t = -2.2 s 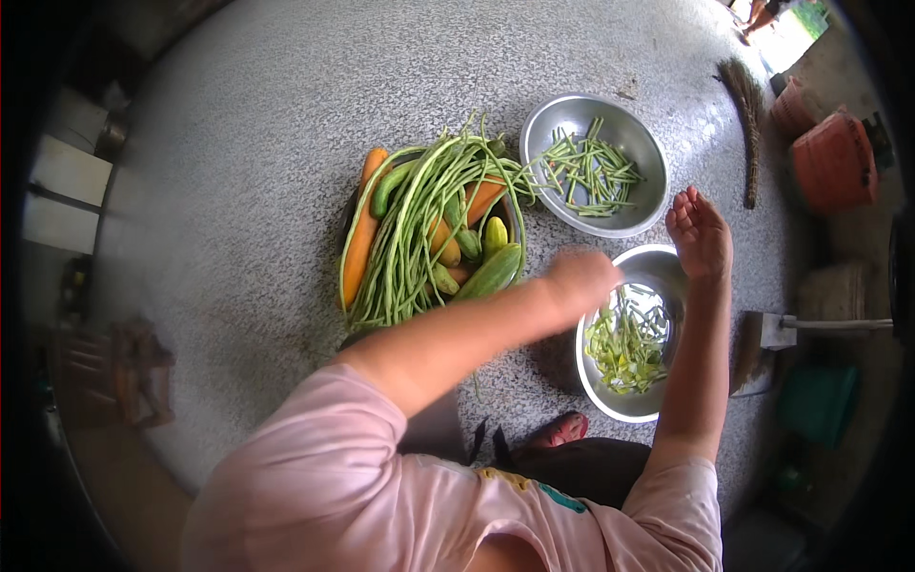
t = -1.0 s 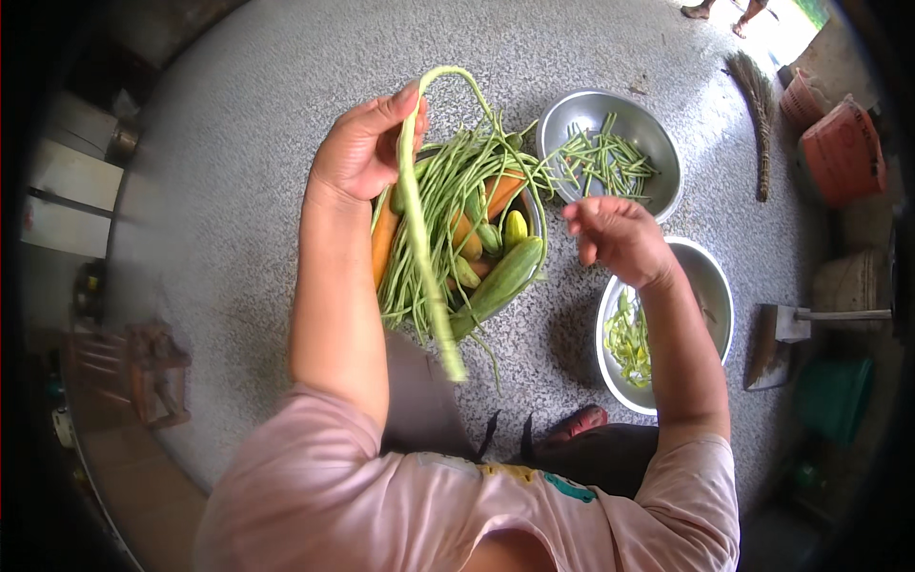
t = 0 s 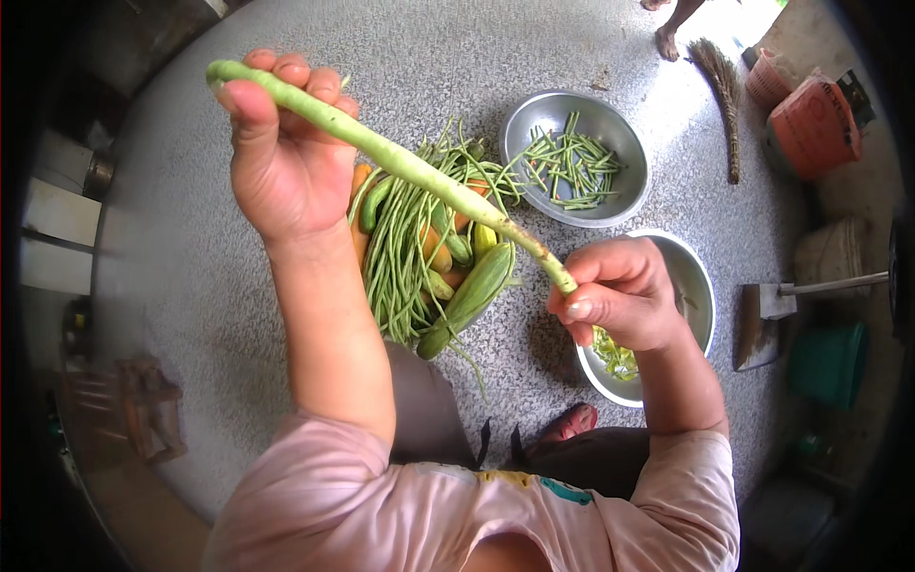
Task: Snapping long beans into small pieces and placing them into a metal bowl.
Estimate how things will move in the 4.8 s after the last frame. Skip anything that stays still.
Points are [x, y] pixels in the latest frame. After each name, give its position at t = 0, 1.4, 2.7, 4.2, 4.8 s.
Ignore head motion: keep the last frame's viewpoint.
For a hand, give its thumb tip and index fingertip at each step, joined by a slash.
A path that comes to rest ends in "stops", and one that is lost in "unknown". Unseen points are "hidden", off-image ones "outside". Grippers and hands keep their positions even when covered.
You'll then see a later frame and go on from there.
pale green long bean: [307, 107] [372, 109] [446, 161] [396, 130] [361, 130]
left hand: [223, 117]/[264, 61] [339, 98]/[367, 86] [492, 255]/[511, 160] [415, 168]/[433, 127] [325, 122]/[349, 101]
right hand: [561, 310]/[550, 309] [632, 328]/[626, 293] [578, 290]/[571, 275] [583, 280]/[553, 322] [779, 175]/[767, 189]

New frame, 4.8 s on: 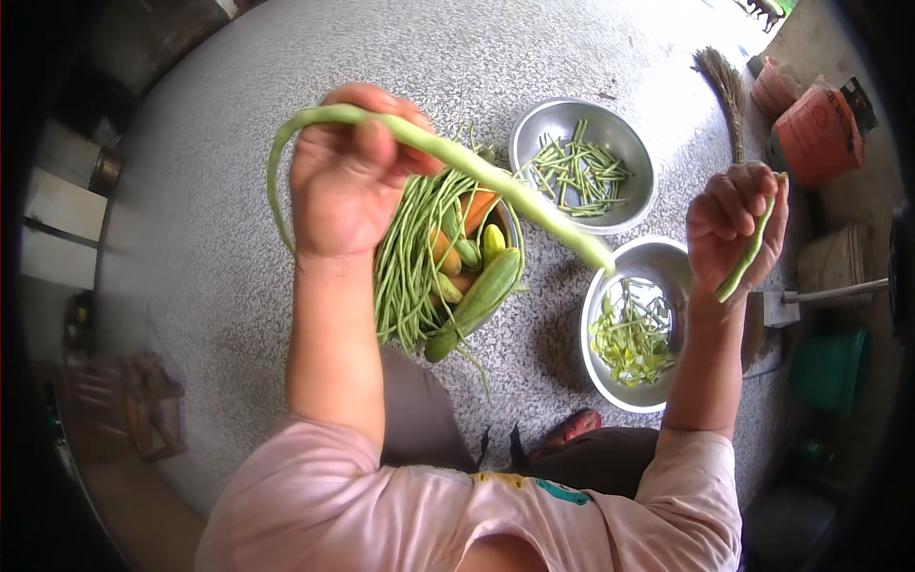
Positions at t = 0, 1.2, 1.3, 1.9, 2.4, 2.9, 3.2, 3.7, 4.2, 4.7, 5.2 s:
pale green long bean: [393, 127] [430, 130] [451, 129] [439, 148] [477, 167] [464, 129] [493, 136] [508, 156] [524, 155] [525, 142] [541, 140]
bunch of snapped bean pieces: [746, 252] [626, 274] [628, 284] [713, 220] [634, 258] [625, 284] [663, 264] [670, 234] [643, 255] [651, 234] [681, 226]
left hand: [359, 118]/[382, 100] [414, 121]/[437, 118] [429, 123]/[450, 113] [483, 166]/[489, 145] [539, 228]/[532, 185] [419, 118]/[449, 98] [504, 153]/[524, 127] [503, 174]/[521, 127] [536, 181]/[559, 135] [440, 117]/[467, 94] [450, 109]/[475, 93]
right hand: [783, 181]/[771, 195] [616, 230]/[598, 265] [663, 184]/[642, 213] [743, 160]/[742, 168] [613, 228]/[595, 255] [606, 226]/[596, 252] [707, 164]/[698, 173] [681, 160]/[673, 167] [621, 235]/[598, 262] [640, 228]/[620, 249] [675, 239]/[653, 240]

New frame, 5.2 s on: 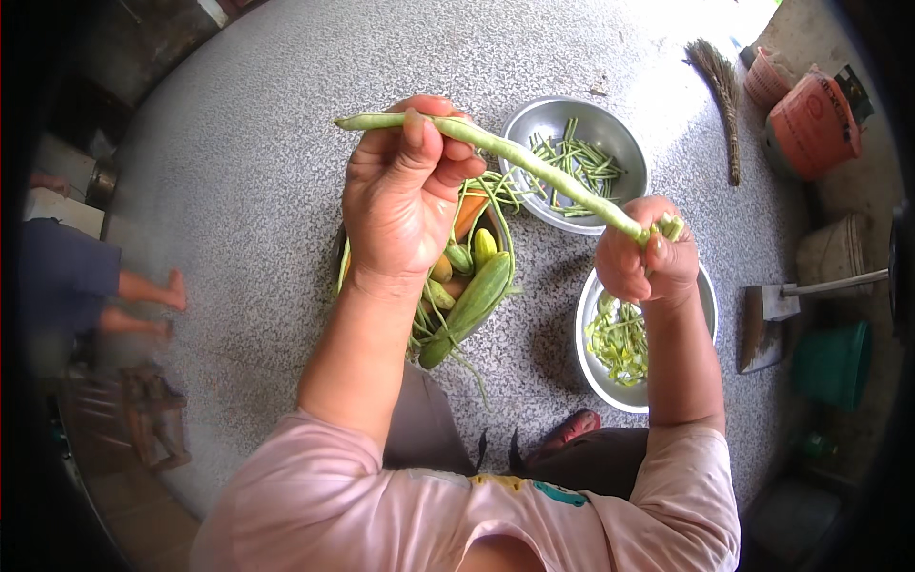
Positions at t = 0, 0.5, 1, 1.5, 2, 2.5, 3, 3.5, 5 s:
pale green long bean: [512, 152] [482, 170] [540, 219] [516, 245] [506, 252] [531, 233] [581, 266] hidden hidden
bunch of snapped bean pieces: [666, 233] [663, 224] [633, 265] [638, 291] [605, 313] [637, 246] [600, 261] [581, 229] hidden
left hand: [414, 125]/[441, 106] [421, 149]/[459, 136] [475, 211]/[503, 175] [455, 211]/[485, 169] [447, 162]/[476, 156] [503, 156]/[519, 149] [572, 220]/[557, 219] [594, 270]/[585, 259] [572, 264]/[570, 248]
right hand: [660, 248]/[636, 249] [662, 239]/[641, 237] [619, 300]/[595, 288] [592, 331]/[581, 296] [564, 327]/[559, 304] [635, 215]/[621, 209] [573, 223]/[563, 228] [580, 189]/[565, 195] [577, 218]/[552, 247]

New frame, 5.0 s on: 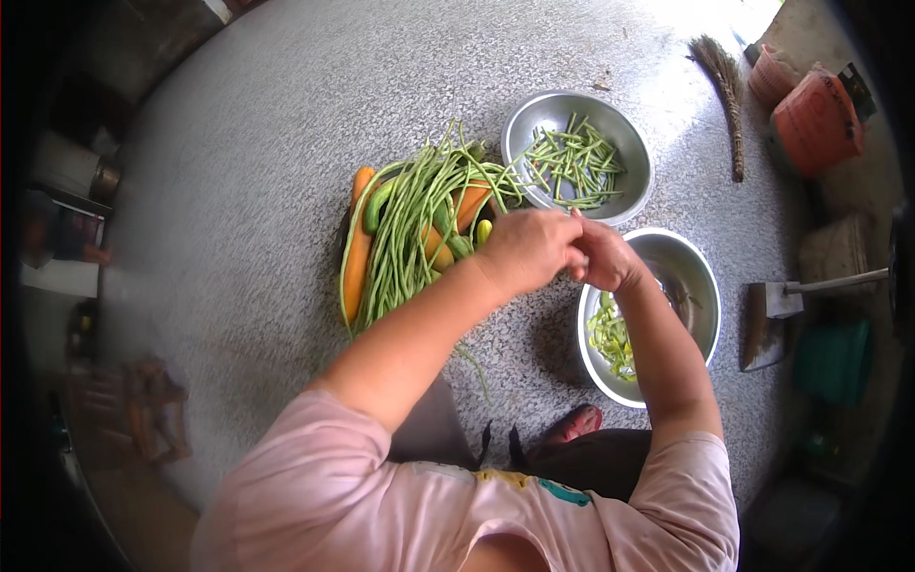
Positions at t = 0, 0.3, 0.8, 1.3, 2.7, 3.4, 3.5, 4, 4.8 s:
brown-spotted long bean: hidden hidden hidden hidden [381, 107] [394, 111] [396, 120] [426, 146] [472, 148]
left hand: [575, 252]/[573, 236] [406, 196]/[376, 196] [399, 241]/[376, 243] [388, 237]/[376, 238] [340, 117]/[402, 110] [385, 164]/[447, 133] [386, 177]/[442, 141] [490, 236]/[491, 190] [510, 214]/[517, 198]
right hand: [581, 207]/[555, 237] [639, 302]/[646, 299] [599, 277]/[599, 261] [591, 275]/[593, 262] [555, 392]/[536, 390] [586, 365]/[540, 365] [591, 363]/[546, 376] [569, 334]/[528, 344] [580, 317]/[536, 337]

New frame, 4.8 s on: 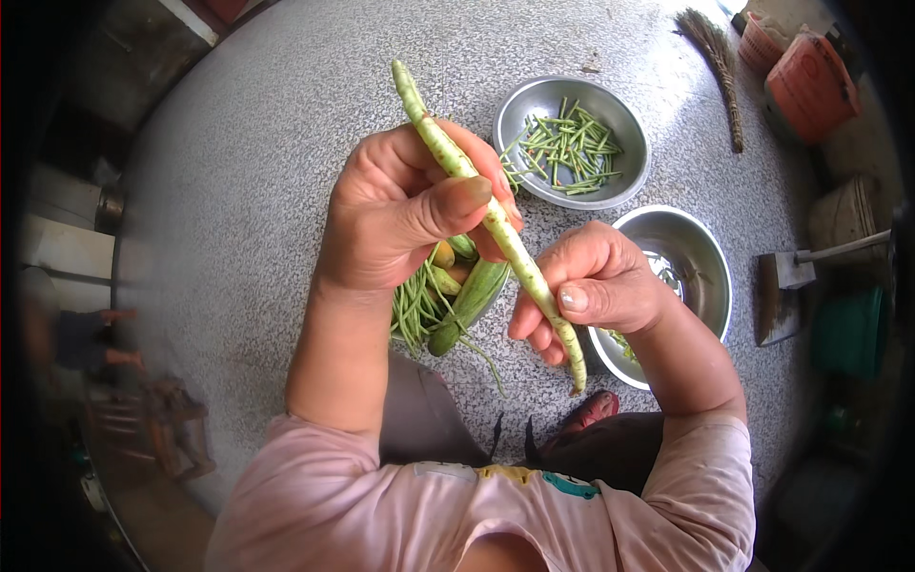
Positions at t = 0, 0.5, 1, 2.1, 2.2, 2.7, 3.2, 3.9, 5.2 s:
brown-spotted long bean: [432, 136] [420, 130] [364, 139] [439, 140] [453, 145] [399, 133] [374, 146] [420, 131] [410, 134]
left hand: [469, 195]/[484, 180] [406, 139]/[456, 131] [331, 102]/[366, 122] [418, 117]/[436, 116] [438, 119]/[454, 119] [468, 128]/[470, 120] [463, 122]/[464, 116] [411, 112]/[421, 114] [421, 125]/[431, 128]
right hand: [563, 297]/[521, 320] [550, 289]/[533, 294] [555, 280]/[554, 277] [580, 289]/[592, 282] [585, 289]/[599, 285] [596, 176]/[596, 183] [583, 185]/[579, 180] [594, 207]/[579, 205] [602, 157]/[604, 161]

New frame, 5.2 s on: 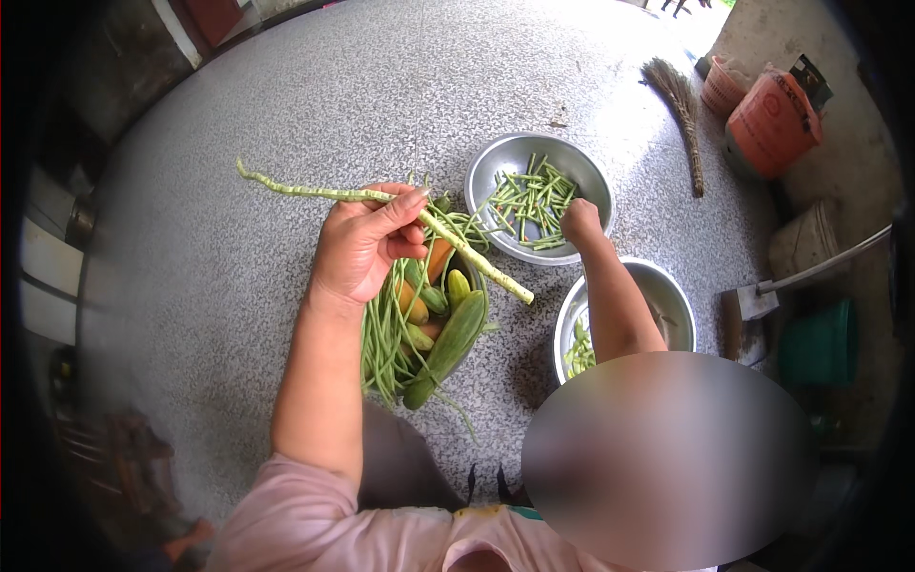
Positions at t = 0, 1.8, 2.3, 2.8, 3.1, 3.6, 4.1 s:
brown-spotted long bean: [400, 202] [409, 287] [408, 269] [386, 279] [386, 275] [362, 253] [431, 231]
left hand: [411, 193]/[420, 196] [434, 338]/[453, 286] [474, 307]/[480, 271] [488, 263]/[485, 240] [494, 257]/[489, 237] [474, 244]/[482, 233] [491, 231]/[498, 226]
right hand: [568, 213]/[570, 217] [561, 404]/[539, 408] [549, 353]/[525, 371] [560, 244]/[540, 269] [549, 248]/[532, 266] [585, 218]/[580, 222] [557, 289]/[566, 282]

